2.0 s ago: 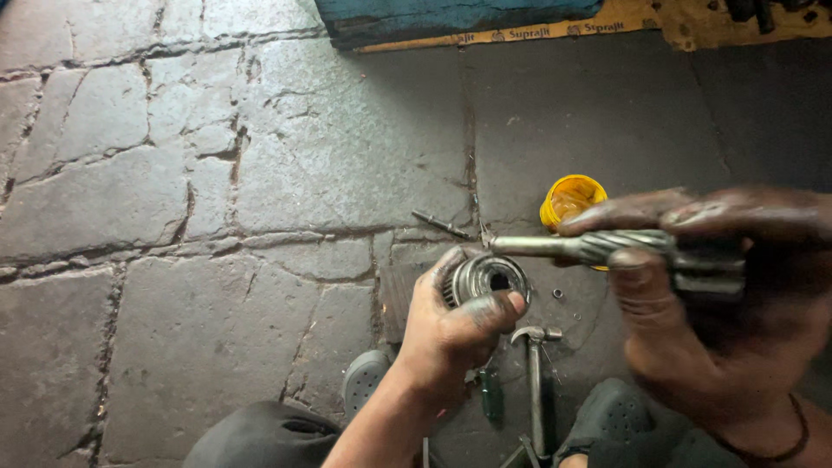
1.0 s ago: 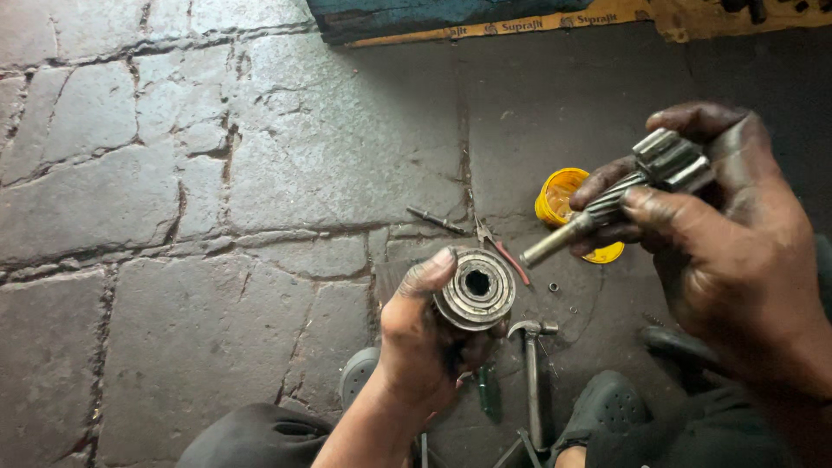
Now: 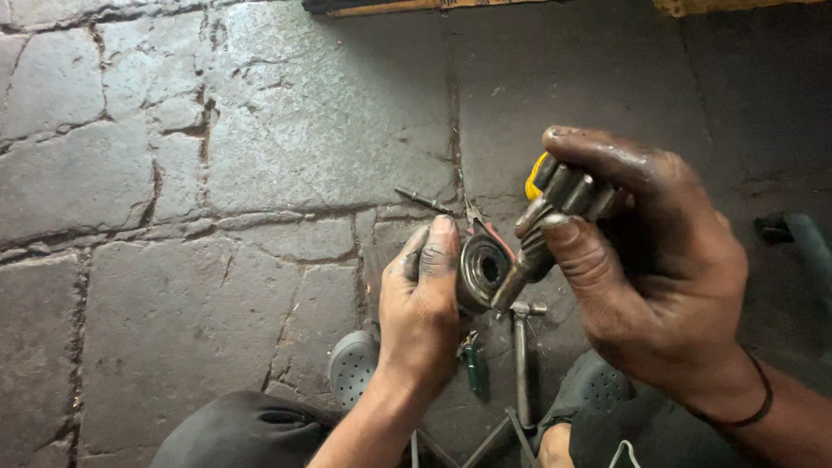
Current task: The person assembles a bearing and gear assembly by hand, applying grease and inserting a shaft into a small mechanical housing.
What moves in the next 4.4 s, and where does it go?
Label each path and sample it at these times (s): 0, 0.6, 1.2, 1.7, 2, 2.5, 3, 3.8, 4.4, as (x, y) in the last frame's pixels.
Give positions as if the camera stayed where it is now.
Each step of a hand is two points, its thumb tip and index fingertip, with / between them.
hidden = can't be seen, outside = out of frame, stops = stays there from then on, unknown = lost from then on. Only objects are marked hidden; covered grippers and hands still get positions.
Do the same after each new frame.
cylindrical gear and bearing assembly: (478, 273) (470, 269) (457, 276) (457, 277) (453, 282) (447, 252) (445, 240) (447, 239) (458, 228)
splined pinion gear shaft: (549, 234) (550, 236) (558, 238) (543, 250) (563, 230) (573, 229) (589, 195) (532, 223) (518, 230)
left hand: (443, 225)/(482, 238) (429, 227)/(460, 247) (421, 232)/(464, 265) (424, 234)/(470, 270) (418, 243)/(470, 260) (417, 213)/(455, 249) (412, 189)/(454, 232) (419, 183)/(462, 206) (432, 183)/(461, 206)
right hand: (565, 228)/(581, 152) (584, 215)/(623, 137) (563, 239)/(552, 183) (546, 282)/(529, 211) (555, 259)/(549, 188) (567, 200)/(562, 155) (578, 215)/(594, 165) (546, 232)/(577, 225) (522, 247)/(511, 205)

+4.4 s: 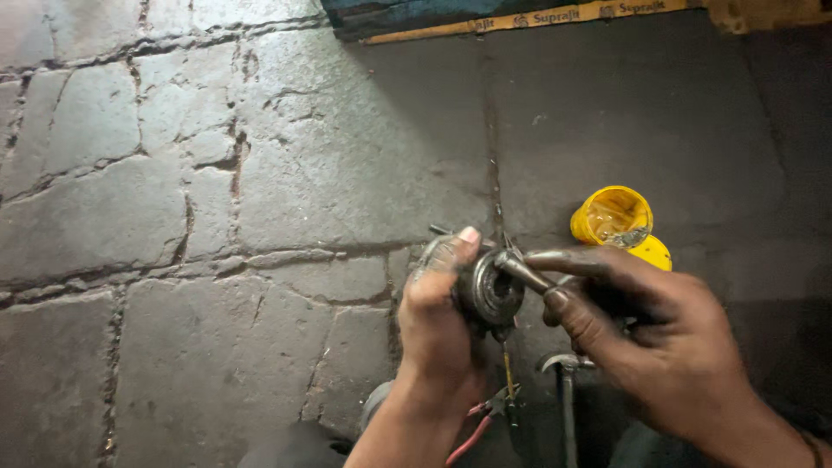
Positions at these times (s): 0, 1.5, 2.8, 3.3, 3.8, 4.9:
cylindrical gear and bearing assembly: (489, 287) (467, 279) (457, 276) (454, 280) (446, 275) (468, 288)
splined pinion gear shaft: (553, 291) (589, 280) (555, 325) (587, 283) (572, 313) (605, 279)
left hand: (462, 241)/(492, 263) (422, 232)/(481, 269) (420, 240)/(446, 237) (402, 238)/(442, 238) (396, 231)/(447, 240) (422, 238)/(468, 245)
right hand: (558, 310)/(545, 264) (595, 296)/(585, 246) (554, 336)/(544, 290) (595, 311)/(578, 260) (581, 362)/(574, 308) (590, 310)/(580, 272)

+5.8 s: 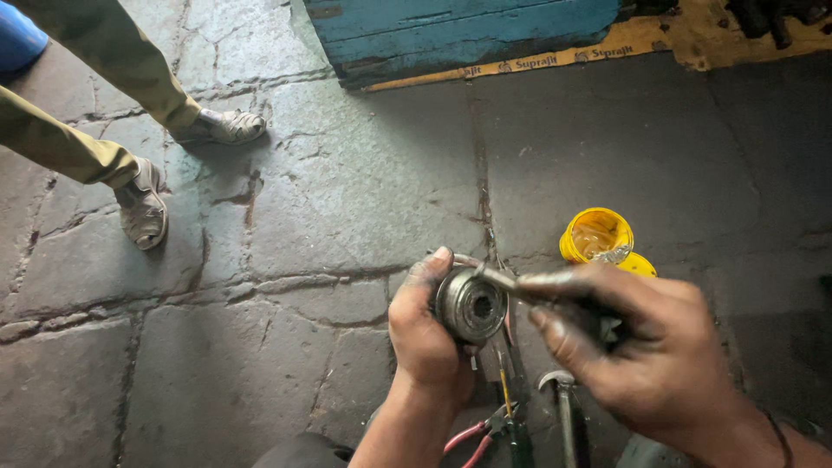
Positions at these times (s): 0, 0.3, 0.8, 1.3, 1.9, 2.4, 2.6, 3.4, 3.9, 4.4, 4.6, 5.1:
cylindrical gear and bearing assembly: (469, 306) (474, 302) (467, 295) (473, 295) (476, 296) (466, 293) (459, 290) (445, 284) (478, 300) (491, 296) (496, 299) (488, 293)
splined pinion gear shaft: (546, 300) (552, 310) (529, 338) (530, 316) (536, 314) (572, 268) (569, 268) (629, 287) (604, 273) (577, 288) (576, 292) (612, 295)
left hand: (437, 256)/(474, 267) (442, 251)/(475, 270) (432, 247)/(463, 262) (441, 245)/(471, 265) (446, 247)/(473, 264) (434, 245)/(477, 270) (425, 243)/(473, 270) (408, 242)/(447, 268) (446, 254)/(487, 278) (457, 254)/(501, 277) (460, 254)/(498, 274) (454, 250)/(494, 272)
right hand: (538, 331)/(530, 292) (544, 340)/(537, 301) (531, 368)/(524, 323) (532, 342)/(530, 298) (531, 339)/(528, 302) (578, 287)/(570, 248) (587, 276)/(567, 237) (628, 259)/(632, 209) (609, 265)/(617, 203) (575, 296)/(594, 230) (567, 287)/(582, 220) (603, 298)/(643, 239)

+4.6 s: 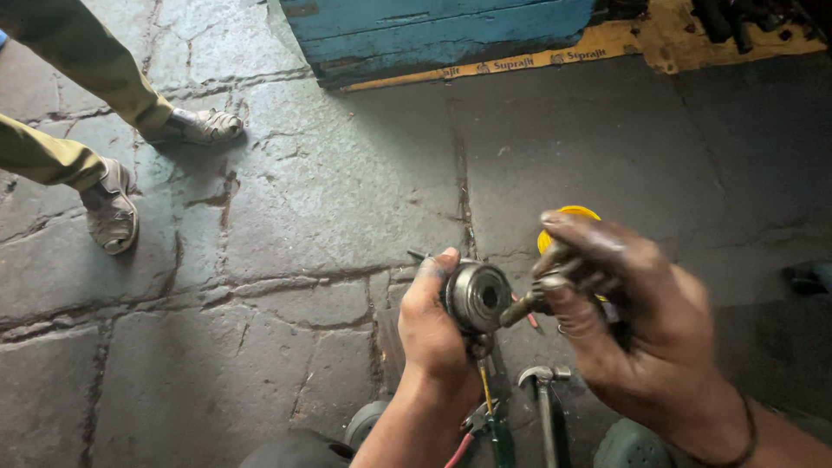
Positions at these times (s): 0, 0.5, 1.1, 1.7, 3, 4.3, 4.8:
cylindrical gear and bearing assembly: (477, 296) (469, 291) (460, 299) (439, 272) (435, 275) (443, 278) (435, 274)
splined pinion gear shaft: (555, 286) (590, 287) (615, 253) (576, 250) (524, 321) (540, 295) (570, 278)
left hand: (440, 253)/(479, 271) (435, 248)/(475, 269) (416, 244)/(474, 256) (399, 237)/(430, 253) (393, 241)/(428, 249) (401, 237)/(433, 249) (393, 237)/(443, 260)
right hand: (547, 281)/(560, 215) (582, 291)/(618, 232) (637, 242)/(639, 200) (603, 258)/(611, 213) (538, 355)/(558, 340) (545, 329)/(549, 311) (586, 301)/(589, 298)

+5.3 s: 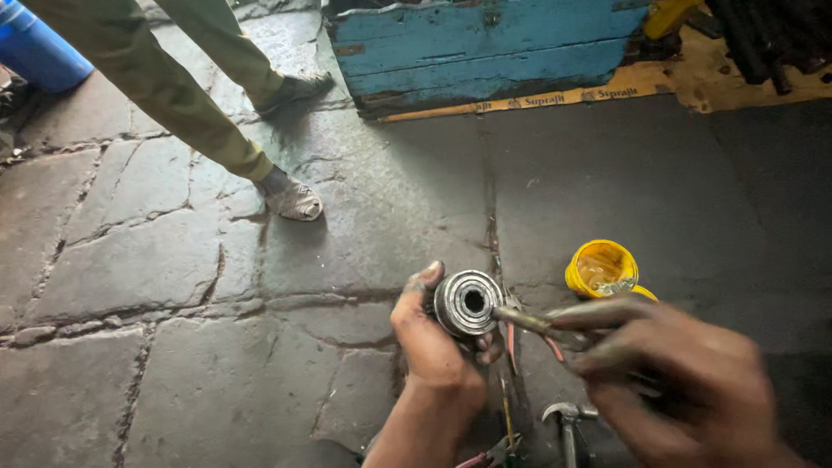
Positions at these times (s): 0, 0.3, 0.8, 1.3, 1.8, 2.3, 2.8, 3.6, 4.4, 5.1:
cylindrical gear and bearing assembly: (467, 303) (464, 302) (464, 300) (466, 299) (481, 308) (483, 309) (481, 311) (462, 304) (456, 292) (459, 291)
splined pinion gear shaft: (572, 338) (568, 342) (570, 335) (588, 309) (566, 331) (568, 337) (599, 319) (584, 344) (557, 346) (590, 344)
left hand: (430, 267)/(470, 288) (427, 269)/(465, 285) (428, 265)/(463, 284) (429, 262)/(468, 283) (450, 265)/(477, 280) (451, 264)/(478, 283) (445, 264)/(479, 282) (426, 256)/(467, 287) (415, 254)/(451, 273) (426, 252)/(456, 272)
right hand: (594, 375)/(597, 363) (598, 368)/(604, 367) (585, 367)/(585, 360) (613, 344)/(608, 336) (585, 377)/(593, 367) (563, 384)/(581, 367) (598, 375)/(609, 361) (599, 406)/(605, 385) (570, 401)/(576, 382) (580, 356)/(564, 300)

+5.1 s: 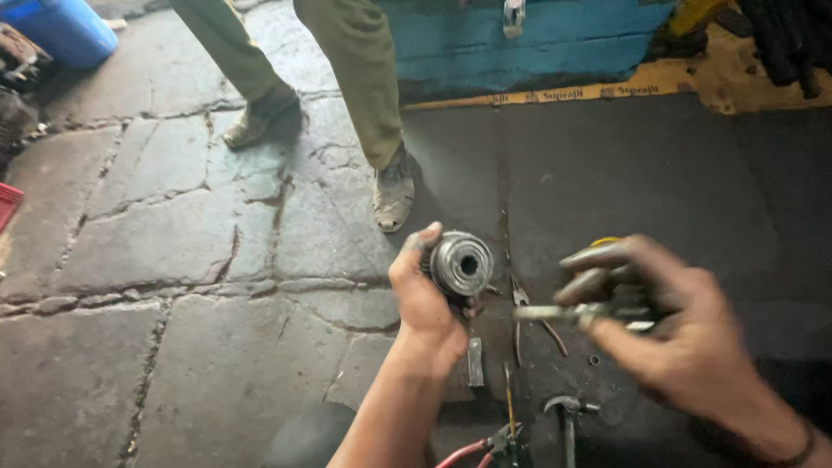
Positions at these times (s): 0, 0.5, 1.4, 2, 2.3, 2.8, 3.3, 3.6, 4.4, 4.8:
cylindrical gear and bearing assembly: (460, 264) (470, 269) (469, 278) (470, 264) (472, 277) (494, 254) (504, 255) (517, 250) (515, 262) (504, 275)
splined pinion gear shaft: (588, 315) (522, 343) (546, 337) (534, 361) (577, 341) (572, 332) (569, 337) (586, 331) (585, 332) (567, 346)
left hand: (429, 225)/(458, 246) (448, 230)/(465, 241) (480, 236)/(478, 255) (503, 240)/(460, 208) (478, 228)/(463, 227) (516, 247)/(462, 190) (497, 236)/(491, 238) (524, 277)/(500, 222) (533, 279)/(521, 237) (505, 239)/(512, 275)
right hand: (578, 326)/(563, 272) (525, 351)/(492, 273) (542, 355)/(492, 281) (559, 346)/(507, 290) (555, 341)/(512, 286) (599, 303)/(530, 263) (606, 301)/(546, 261) (621, 295)/(550, 259) (610, 303)/(552, 269) (593, 322)/(547, 276)

